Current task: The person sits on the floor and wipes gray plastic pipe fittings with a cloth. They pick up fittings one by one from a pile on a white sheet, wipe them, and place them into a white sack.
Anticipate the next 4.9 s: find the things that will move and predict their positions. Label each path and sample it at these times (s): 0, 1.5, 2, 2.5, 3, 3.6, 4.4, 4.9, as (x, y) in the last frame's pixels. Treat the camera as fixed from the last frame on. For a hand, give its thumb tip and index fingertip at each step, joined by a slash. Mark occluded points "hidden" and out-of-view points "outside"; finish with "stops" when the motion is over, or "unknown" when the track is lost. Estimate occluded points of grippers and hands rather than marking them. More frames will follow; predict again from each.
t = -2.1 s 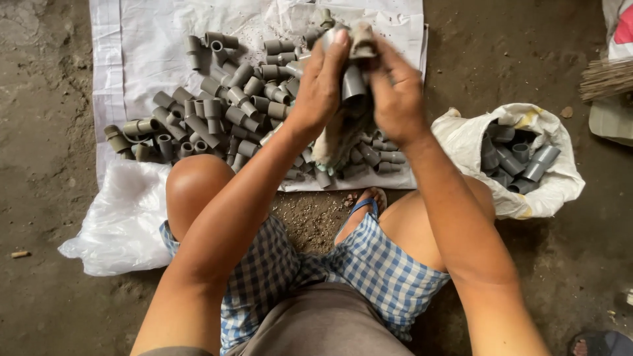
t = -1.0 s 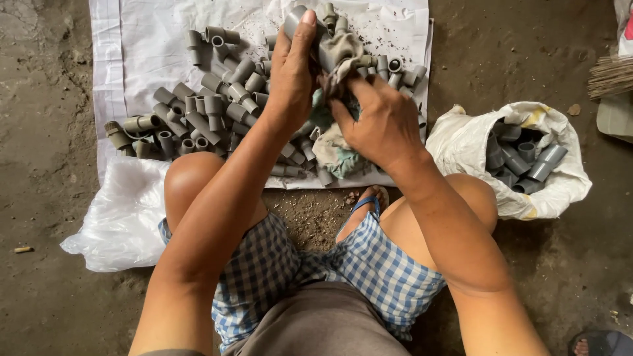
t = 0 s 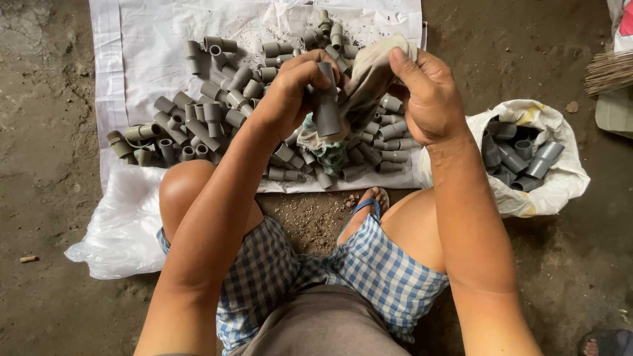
gray plastic pipe fitting: (326, 101) (312, 62) (329, 72) (341, 103) (282, 55) (517, 128) (512, 159) (512, 159)
green and beige cloth: (361, 89) (320, 149) (350, 102) (332, 151) (355, 117) (354, 122) (354, 129) (338, 113)
left hand: (321, 80)/(330, 77) (340, 44)/(337, 60) (334, 85)/(322, 55) (338, 128)/(342, 101) (334, 66)/(308, 49) (548, 147)/(556, 101) (343, 132)/(344, 133) (334, 72)/(333, 92)
right hand: (395, 52)/(381, 65) (323, 99)/(325, 114) (380, 72)/(379, 105) (333, 117)/(342, 121) (396, 95)/(378, 83) (337, 131)/(335, 124) (366, 106)/(361, 88) (371, 90)/(364, 86)

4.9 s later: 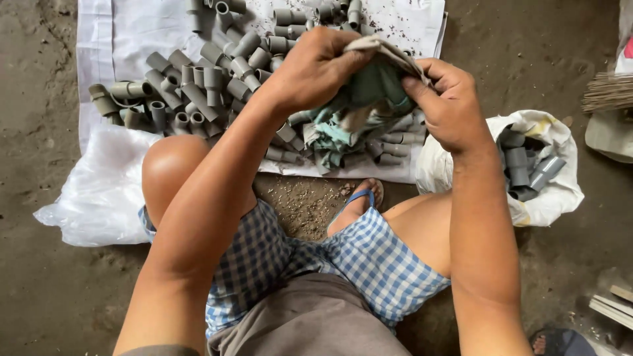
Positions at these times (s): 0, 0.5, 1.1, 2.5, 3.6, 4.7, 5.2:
green and beige cloth: (364, 99) (365, 101) (343, 84) (367, 65) (416, 51) (411, 81) (436, 78)
left hand: (371, 53)/(364, 75) (372, 44)/(337, 67) (358, 25)/(330, 38) (363, 19)/(359, 37) (391, 88)/(351, 90) unknown
right hand: (403, 78)/(395, 73) (414, 74)/(439, 106) (369, 124)/(379, 123) (398, 67)/(403, 91) (492, 22)/(485, 73) (469, 41)/(463, 37) (532, 38)/(535, 40)

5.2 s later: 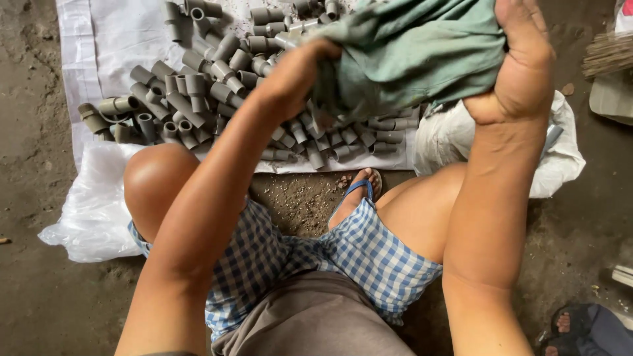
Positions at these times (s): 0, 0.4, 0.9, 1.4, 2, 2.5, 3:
green and beige cloth: (408, 54) (337, 61) (334, 74) (335, 81) (370, 99) (383, 106) (375, 134)
left hand: (339, 54)/(349, 57) (297, 3)/(309, 2) (311, 11)/(321, 44) (360, 49)/(345, 80) (305, 101)/(283, 98) (378, 126)/(392, 138) (365, 125)/(349, 128)
right hand: outside/(501, 1) outside (367, 75)/(394, 77) (389, 97)/(385, 36) (438, 52)/(438, 66) (425, 22)/(418, 10) (400, 134)/(388, 131)

